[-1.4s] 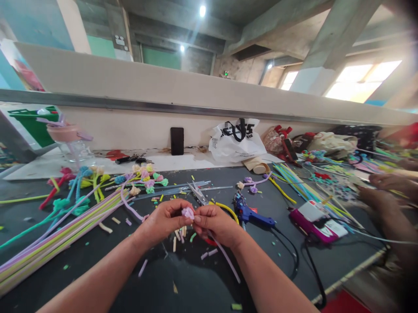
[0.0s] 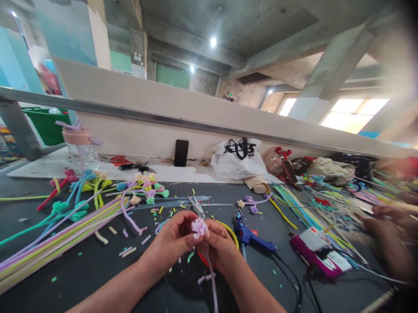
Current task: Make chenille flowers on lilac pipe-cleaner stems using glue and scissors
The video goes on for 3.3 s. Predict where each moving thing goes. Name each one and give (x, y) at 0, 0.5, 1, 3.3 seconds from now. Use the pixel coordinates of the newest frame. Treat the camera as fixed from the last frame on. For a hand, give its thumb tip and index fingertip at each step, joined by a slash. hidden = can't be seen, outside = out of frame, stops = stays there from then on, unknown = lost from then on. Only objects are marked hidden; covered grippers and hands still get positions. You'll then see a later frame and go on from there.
lilac pipe-cleaner flower with stem: (199, 229) (195, 217) (193, 218) (186, 225)
left hand: (202, 236)/(198, 223) (193, 222)/(187, 220) (189, 222)/(185, 227) (192, 235)/(190, 229)
right hand: (207, 232)/(202, 235) (202, 224)/(199, 232) (198, 225)/(196, 234) (192, 237)/(198, 250)

